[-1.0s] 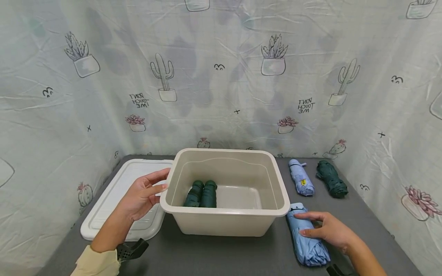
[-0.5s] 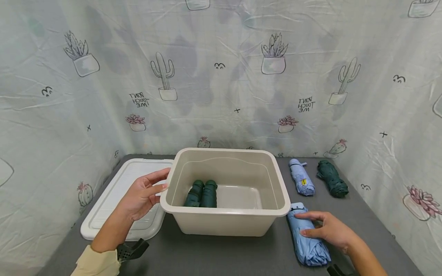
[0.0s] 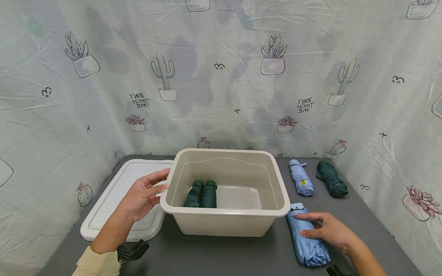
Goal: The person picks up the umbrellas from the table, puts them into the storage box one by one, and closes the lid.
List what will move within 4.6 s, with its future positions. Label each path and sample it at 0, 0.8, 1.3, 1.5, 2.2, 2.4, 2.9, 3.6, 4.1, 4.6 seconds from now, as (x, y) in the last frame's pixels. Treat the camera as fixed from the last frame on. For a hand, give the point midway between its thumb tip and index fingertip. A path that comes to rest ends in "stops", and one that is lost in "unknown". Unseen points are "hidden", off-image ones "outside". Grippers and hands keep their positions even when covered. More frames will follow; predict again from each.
wide light blue folded umbrella: (307, 236) (307, 236) (307, 236) (308, 236) (311, 223) (312, 217) (315, 202) (304, 183) (280, 178) (260, 177)
right hand: (297, 226) (293, 227) (295, 227) (297, 227) (304, 212) (304, 206) (308, 190) (298, 170) (274, 164) (252, 165)

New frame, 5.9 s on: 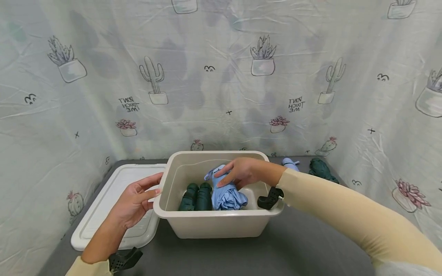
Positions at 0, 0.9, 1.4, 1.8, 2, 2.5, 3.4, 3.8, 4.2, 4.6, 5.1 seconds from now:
wide light blue folded umbrella: (225, 189) (221, 199) stops
right hand: (214, 183) (214, 197) (212, 196) (213, 185) (217, 176) (233, 161) (265, 157) (279, 162) (288, 171) (298, 175) (311, 170)

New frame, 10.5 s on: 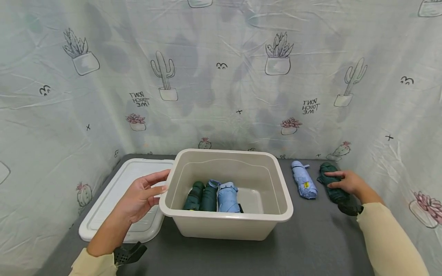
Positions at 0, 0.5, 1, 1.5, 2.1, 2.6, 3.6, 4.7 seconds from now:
dark green folded umbrella: (334, 183) (333, 184) (331, 184) (325, 181) (309, 176) (297, 169) (252, 180) (242, 196)
right hand: (327, 182) (327, 183) (325, 182) (319, 178) (301, 171) (289, 160) (242, 175) (238, 188)

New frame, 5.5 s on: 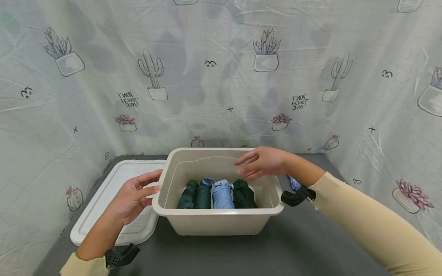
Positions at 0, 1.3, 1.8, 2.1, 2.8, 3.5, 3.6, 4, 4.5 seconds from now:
right hand: (237, 169) (278, 148) (289, 155) (291, 161) (290, 169) (290, 172) stops

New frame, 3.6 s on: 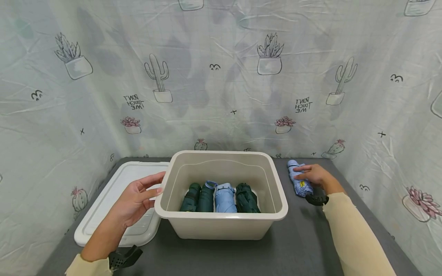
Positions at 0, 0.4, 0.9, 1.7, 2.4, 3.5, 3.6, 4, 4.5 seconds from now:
right hand: (294, 175) (293, 176) (293, 176) (293, 176) (293, 176) (289, 175) (289, 175) (289, 173) (287, 167)

